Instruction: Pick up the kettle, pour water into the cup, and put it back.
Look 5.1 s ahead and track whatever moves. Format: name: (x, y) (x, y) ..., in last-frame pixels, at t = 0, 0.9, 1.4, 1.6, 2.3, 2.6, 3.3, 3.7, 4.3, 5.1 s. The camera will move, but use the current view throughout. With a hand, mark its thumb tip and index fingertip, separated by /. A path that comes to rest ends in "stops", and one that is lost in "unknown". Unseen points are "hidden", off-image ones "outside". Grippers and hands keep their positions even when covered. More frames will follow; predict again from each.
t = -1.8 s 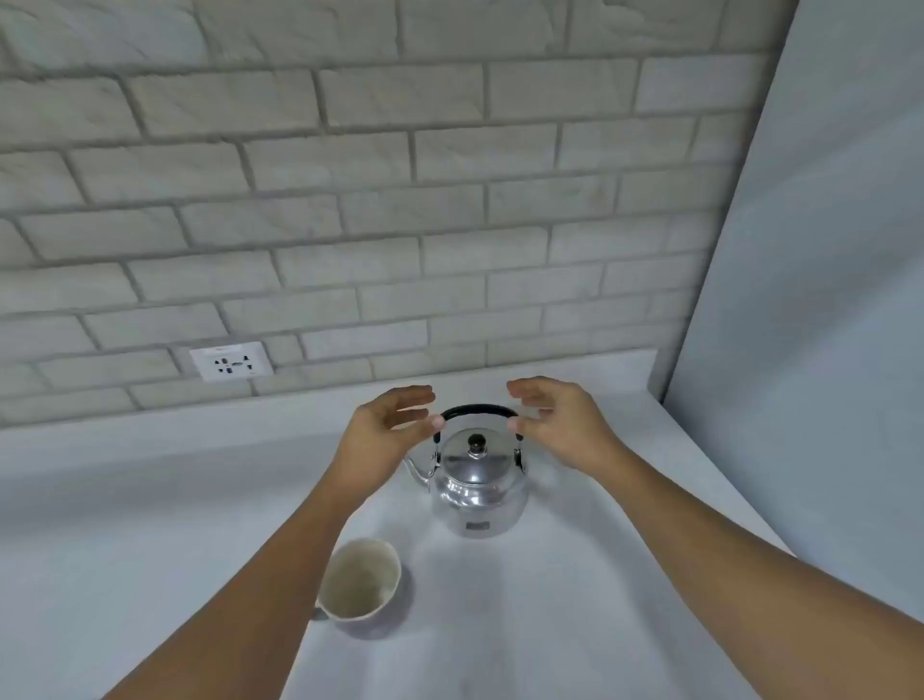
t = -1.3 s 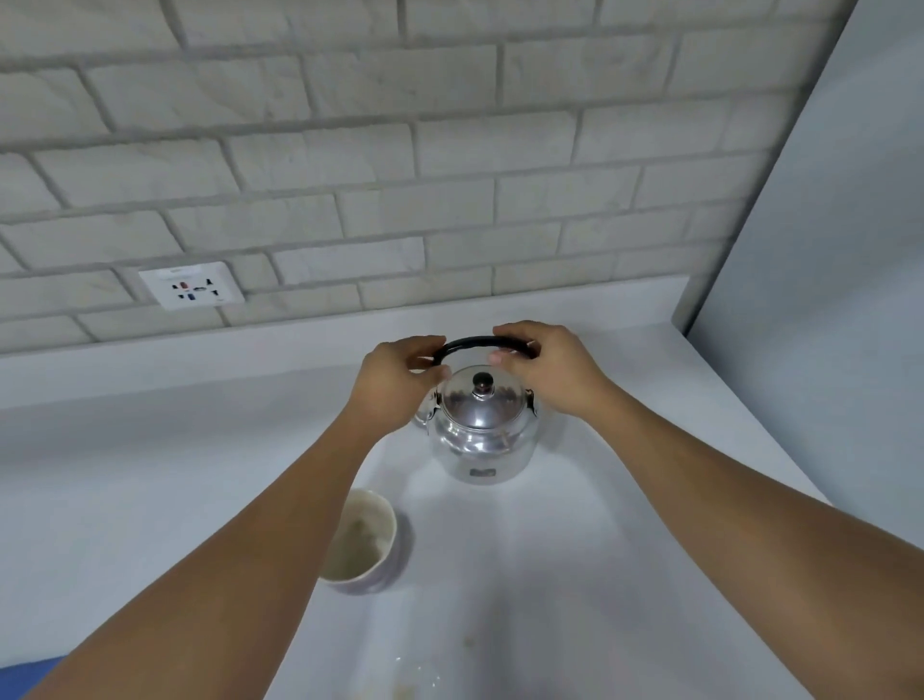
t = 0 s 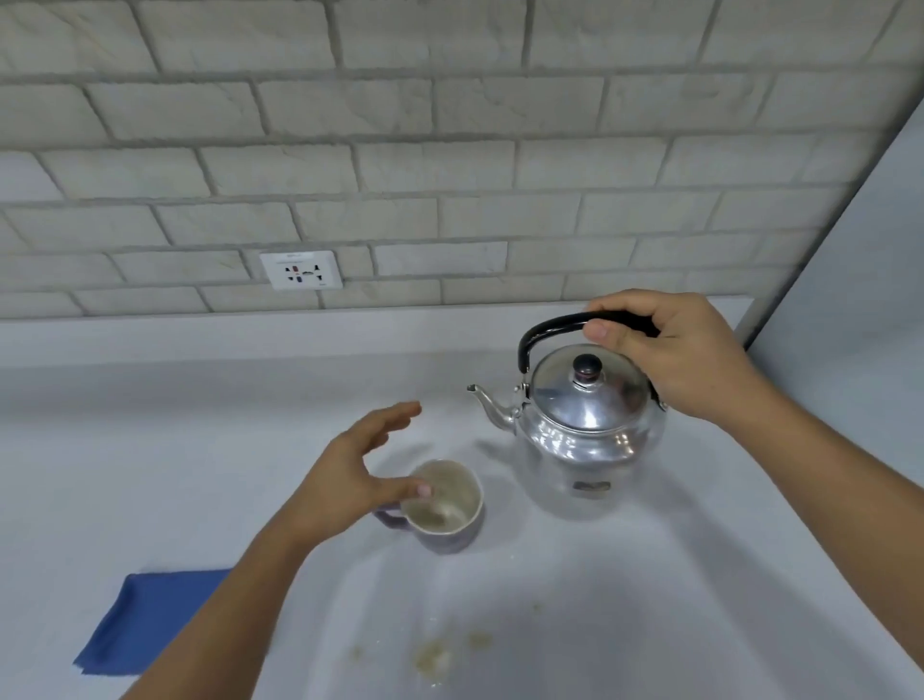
silver kettle with black handle: (588, 426) (574, 493) (576, 494) (581, 494) (589, 487) (589, 484) (585, 476) (577, 479) (589, 480) (571, 410)
left hand: (434, 490)/(422, 407) (429, 541)/(419, 468) (426, 538)/(418, 468) (426, 539)/(418, 469) (426, 538)/(418, 467) (427, 538)/(419, 468) (427, 537)/(418, 466) (427, 538)/(418, 466) (438, 486)/(429, 426) (529, 361)/(536, 341)
right hand: (586, 327)/(586, 315) (532, 432)/(522, 429) (515, 435)/(511, 433) (514, 433)/(511, 433) (508, 426)/(509, 427) (500, 423)/(503, 423) (484, 429)/(496, 430) (484, 429)/(490, 427) (575, 412)/(575, 403) (576, 336)/(577, 330)

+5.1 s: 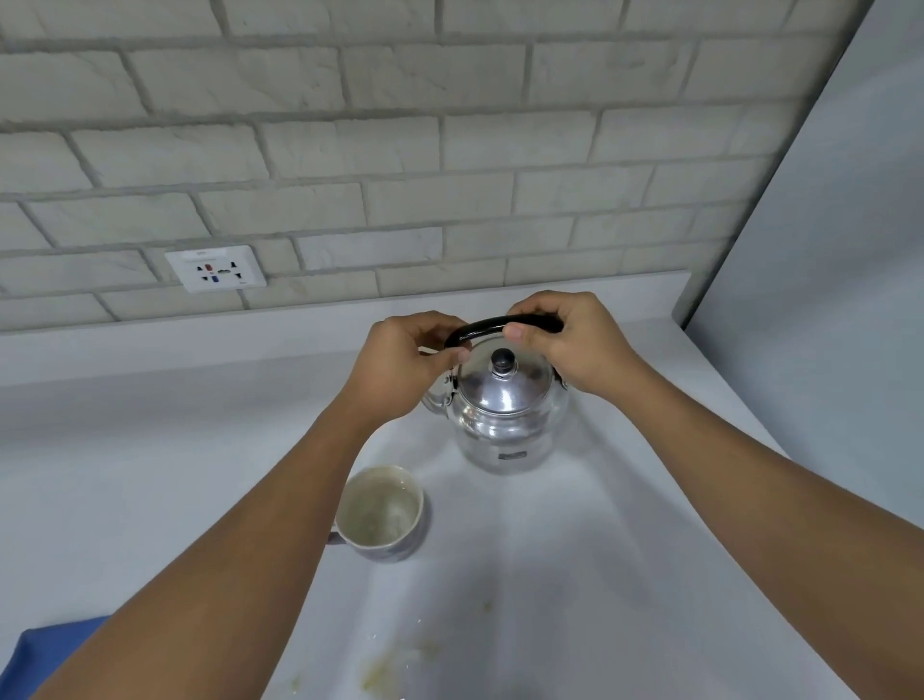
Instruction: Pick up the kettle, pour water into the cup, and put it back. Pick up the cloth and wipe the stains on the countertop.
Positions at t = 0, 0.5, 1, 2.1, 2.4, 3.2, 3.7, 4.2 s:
silver kettle with black handle: (505, 406) (491, 400) (491, 401) (487, 408) stops
blue cloth: (43, 654) (43, 654) (43, 654) (43, 654) (43, 654) outside outside outside
left hand: (461, 356)/(467, 335) (458, 361)/(460, 344) (460, 361)/(465, 344) (94, 632)/(90, 591) (23, 672)/(44, 621) outside outside outside
right hand: (506, 327)/(506, 321) (507, 337)/(495, 332) (509, 336)/(497, 330) (186, 593)/(194, 539) (161, 630)/(189, 572) (143, 656)/(139, 669) (359, 668)/(332, 677) (536, 656)/(506, 663)

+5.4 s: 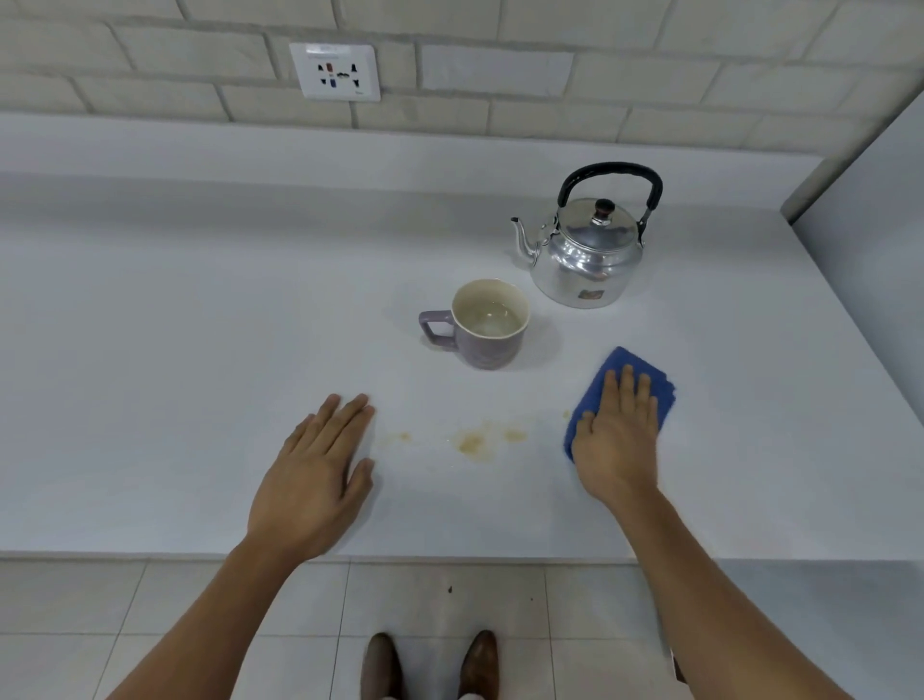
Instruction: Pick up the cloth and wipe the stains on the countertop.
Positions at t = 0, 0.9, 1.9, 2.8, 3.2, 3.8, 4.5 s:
blue cloth: (621, 398) (482, 446) (477, 482) (504, 469) (516, 459) (519, 459) (342, 390)
left hand: (364, 456)/(364, 404) (345, 455)/(348, 402) (302, 466)/(304, 411) (314, 464)/(320, 416) (457, 420)/(463, 395) (468, 420)/(470, 425) (269, 385)/(272, 375)
right hand: (593, 408)/(620, 373) (450, 468)/(461, 413) (464, 505)/(449, 455) (507, 477)/(471, 446) (567, 472)/(587, 453) (552, 491)/(568, 496) (404, 394)/(399, 366)

